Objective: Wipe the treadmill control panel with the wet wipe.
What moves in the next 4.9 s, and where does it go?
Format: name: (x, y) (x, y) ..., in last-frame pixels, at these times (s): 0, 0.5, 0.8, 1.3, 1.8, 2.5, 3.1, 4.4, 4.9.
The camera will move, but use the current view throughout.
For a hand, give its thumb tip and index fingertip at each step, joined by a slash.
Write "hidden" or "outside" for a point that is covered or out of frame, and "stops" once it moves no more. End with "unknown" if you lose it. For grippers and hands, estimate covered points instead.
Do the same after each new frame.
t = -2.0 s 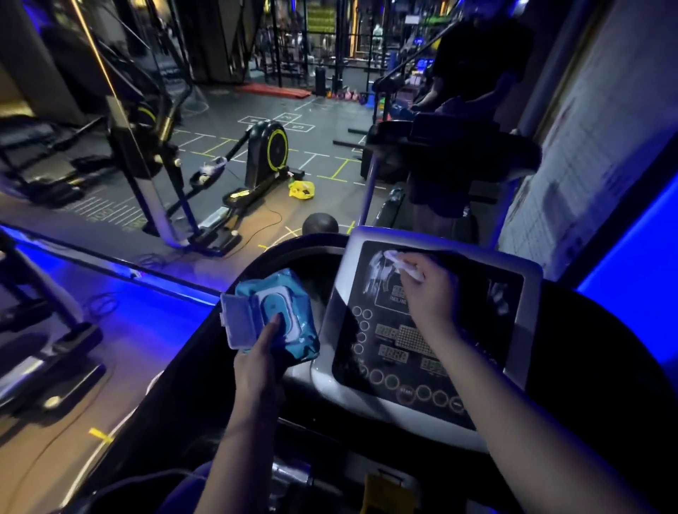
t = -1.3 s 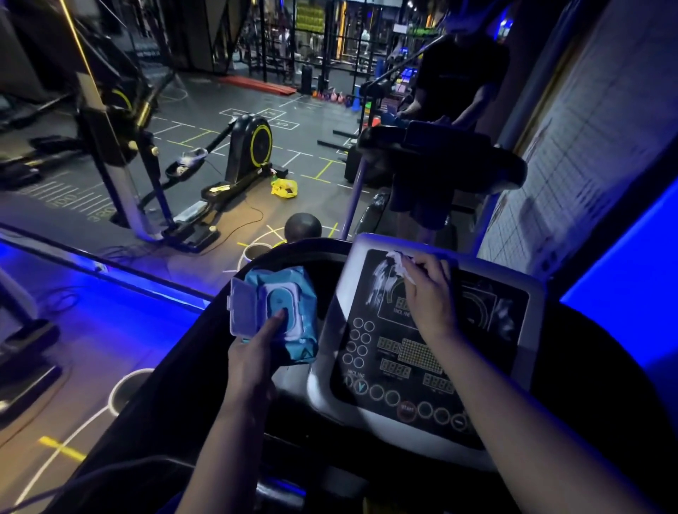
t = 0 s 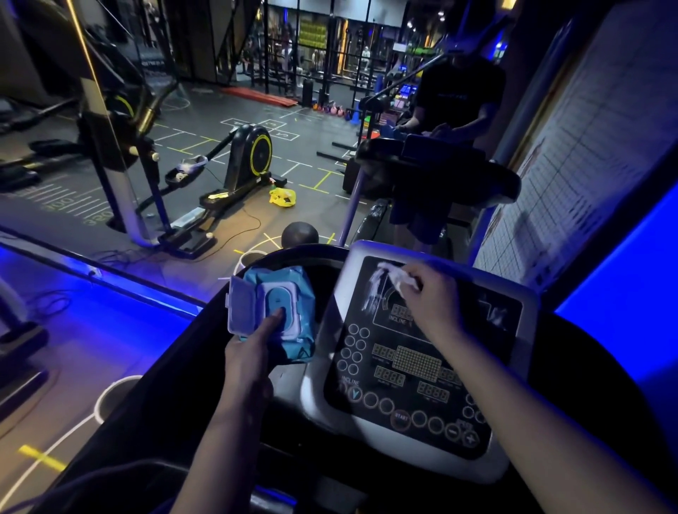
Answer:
teal wet wipe pack with flip lid: (279, 311) (263, 309) (267, 307) (269, 312) (266, 317) (246, 332) (242, 333) (249, 336) (252, 336)
crumpled white wet wipe: (396, 276) (381, 272) (369, 298) (375, 264) (364, 292) (370, 264) (366, 271) (362, 296) (380, 266)
left hand: (285, 314)/(283, 316) (268, 311)/(263, 312) (272, 310)/(269, 310) (274, 314)/(269, 315) (271, 319)/(266, 320) (250, 333)/(250, 335) (250, 337)/(247, 346) (254, 338)/(249, 343) (255, 339)/(252, 342)
right hand: (401, 281)/(400, 276) (389, 290)/(384, 271) (381, 308)/(371, 296) (389, 272)/(380, 258) (380, 296)/(370, 289) (371, 269)/(367, 260) (372, 275)/(371, 274) (368, 295)/(368, 294) (381, 268)/(385, 248)

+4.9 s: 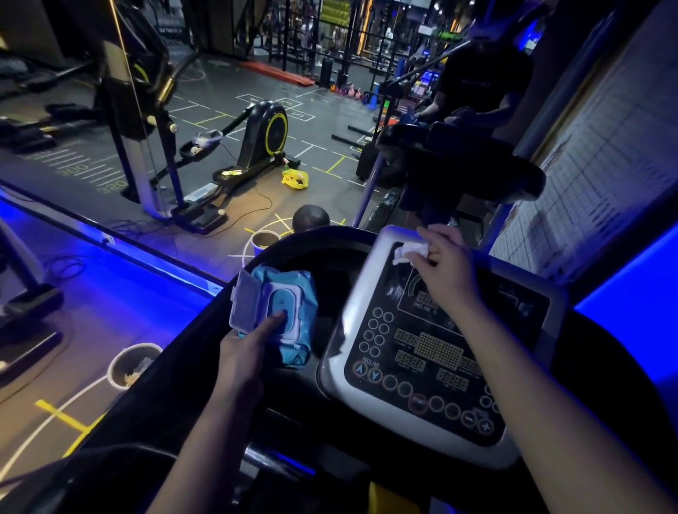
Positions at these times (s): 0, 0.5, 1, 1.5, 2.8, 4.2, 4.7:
teal wet wipe pack with flip lid: (282, 312) (282, 318) (280, 317) (281, 316) (276, 324) (288, 322) (285, 324)
crumpled white wet wipe: (410, 252) (397, 264) (390, 290) (408, 262) (381, 278) (396, 276) (420, 294)
left hand: (286, 314)/(281, 318) (286, 320)/(280, 324) (284, 318)/(278, 323) (285, 319)/(281, 324) (282, 326)/(276, 329) (292, 327)/(287, 329) (291, 328)/(285, 331)
right hand: (412, 254)/(417, 235) (409, 273)/(406, 265) (403, 300)/(391, 290) (419, 258)/(412, 248) (390, 288)/(379, 279) (409, 277)/(396, 265) (422, 297)/(416, 288)

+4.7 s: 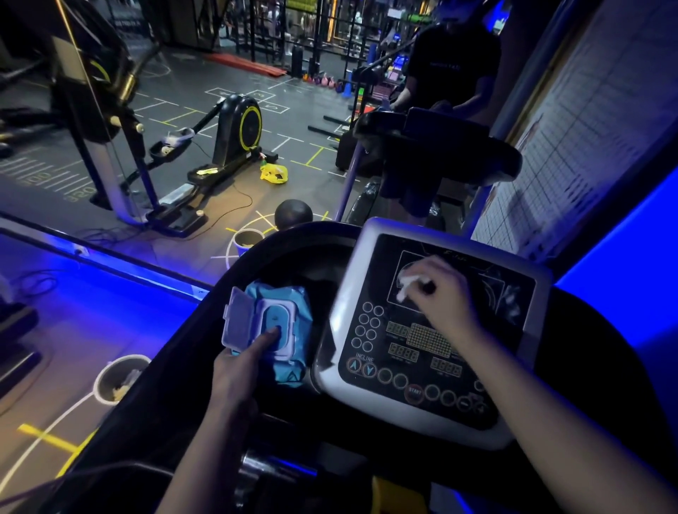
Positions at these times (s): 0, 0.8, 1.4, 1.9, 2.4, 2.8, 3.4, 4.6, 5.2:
teal wet wipe pack with flip lid: (274, 327) (292, 322) (322, 303) (309, 304) (313, 312) (311, 308) (307, 309) (315, 321) (314, 322)
crumpled white wet wipe: (409, 285) (449, 279) (467, 271) (418, 282) (454, 259) (427, 274) (410, 283) (442, 282) (420, 287)
left hand: (280, 332)/(275, 335) (297, 326)/(288, 333) (327, 308)/(319, 305) (314, 308)/(306, 306) (318, 319)/(312, 317) (315, 314)/(308, 313) (312, 314)/(305, 312) (320, 328)/(314, 325) (320, 328)/(315, 331)
right hand: (411, 288)/(404, 279) (451, 280)/(450, 266) (475, 271)/(475, 268) (426, 284)/(426, 280) (458, 267)/(456, 255) (431, 284)/(425, 270) (422, 293)/(413, 280) (449, 292)/(444, 278) (428, 295)/(421, 284)

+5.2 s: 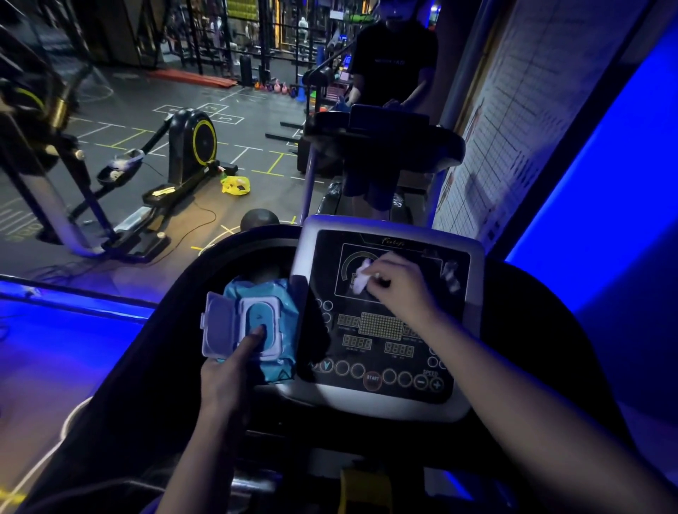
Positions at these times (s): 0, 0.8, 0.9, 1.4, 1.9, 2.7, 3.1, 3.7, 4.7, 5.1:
teal wet wipe pack with flip lid: (258, 326) (238, 330) (237, 332) (244, 329) (239, 329) (233, 331) (229, 331) (263, 327) (281, 320) (293, 313)
crumpled white wet wipe: (363, 277) (344, 275) (355, 288) (347, 300) (376, 297) (338, 299) (420, 292) (445, 300) (440, 317) (447, 286)
left hand: (264, 331)/(262, 335) (245, 334)/(241, 339) (245, 335)/(239, 341) (249, 334)/(245, 339) (247, 333)/(240, 342) (241, 335)/(229, 351) (237, 332)/(223, 349) (268, 332)/(265, 329) (286, 326)/(279, 316) (298, 317)/(288, 306)
right hand: (371, 283)/(364, 273) (356, 280)/(347, 276) (365, 296)/(358, 292) (356, 303)/(351, 301) (385, 309)/(382, 295) (345, 312)/(341, 295) (426, 309)/(425, 290) (443, 312)/(443, 298) (453, 333)/(442, 318) (453, 301)/(446, 281)

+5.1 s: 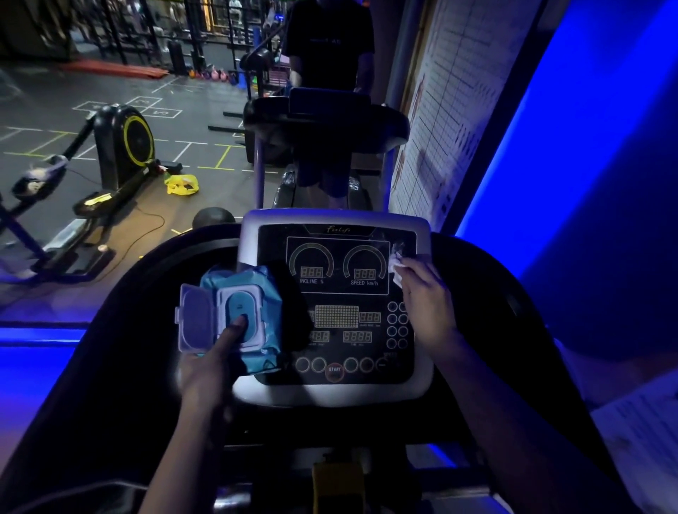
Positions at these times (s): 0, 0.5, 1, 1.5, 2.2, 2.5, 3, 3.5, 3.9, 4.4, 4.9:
teal wet wipe pack with flip lid: (239, 318) (241, 316) (237, 315) (238, 309) (235, 314) (236, 313) (223, 313) (215, 313) (213, 317) (221, 333) (215, 337)
crumpled white wet wipe: (397, 267) (430, 252) (400, 289) (393, 243) (387, 245) (379, 261) (358, 259) (335, 263) (386, 263) (371, 257) (386, 245)
left hand: (244, 322)/(235, 312) (245, 321)/(239, 312) (243, 322)/(239, 314) (244, 312)/(235, 303) (240, 318)/(231, 308) (239, 319)/(238, 308) (228, 320)/(225, 306) (217, 319)/(214, 309) (216, 323)/(213, 311) (225, 338)/(222, 331) (223, 338)/(215, 336)
right hand: (405, 282)/(395, 262) (441, 258)/(440, 245) (408, 292)/(401, 277) (401, 246)/(394, 235) (394, 248)/(390, 232) (384, 263)/(379, 251) (364, 259)/(354, 249) (343, 263)/(334, 256) (390, 269)/(382, 259) (377, 262)/(368, 251) (388, 255)/(383, 243)

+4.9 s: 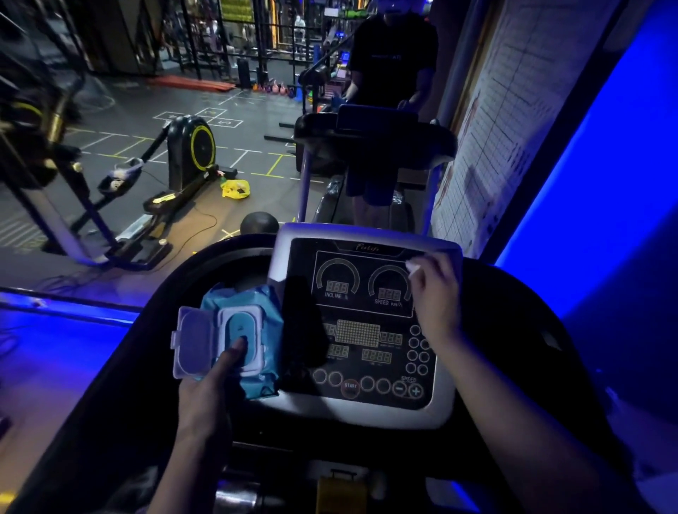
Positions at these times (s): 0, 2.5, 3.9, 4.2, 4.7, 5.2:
teal wet wipe pack with flip lid: (239, 339) outside outside outside outside outside
crumpled white wet wipe: (413, 267) outside hidden hidden hidden hidden
left hand: (245, 342)/(240, 338) outside outside outside outside outside
right hand: (415, 277)/(410, 265) outside outside outside outside outside

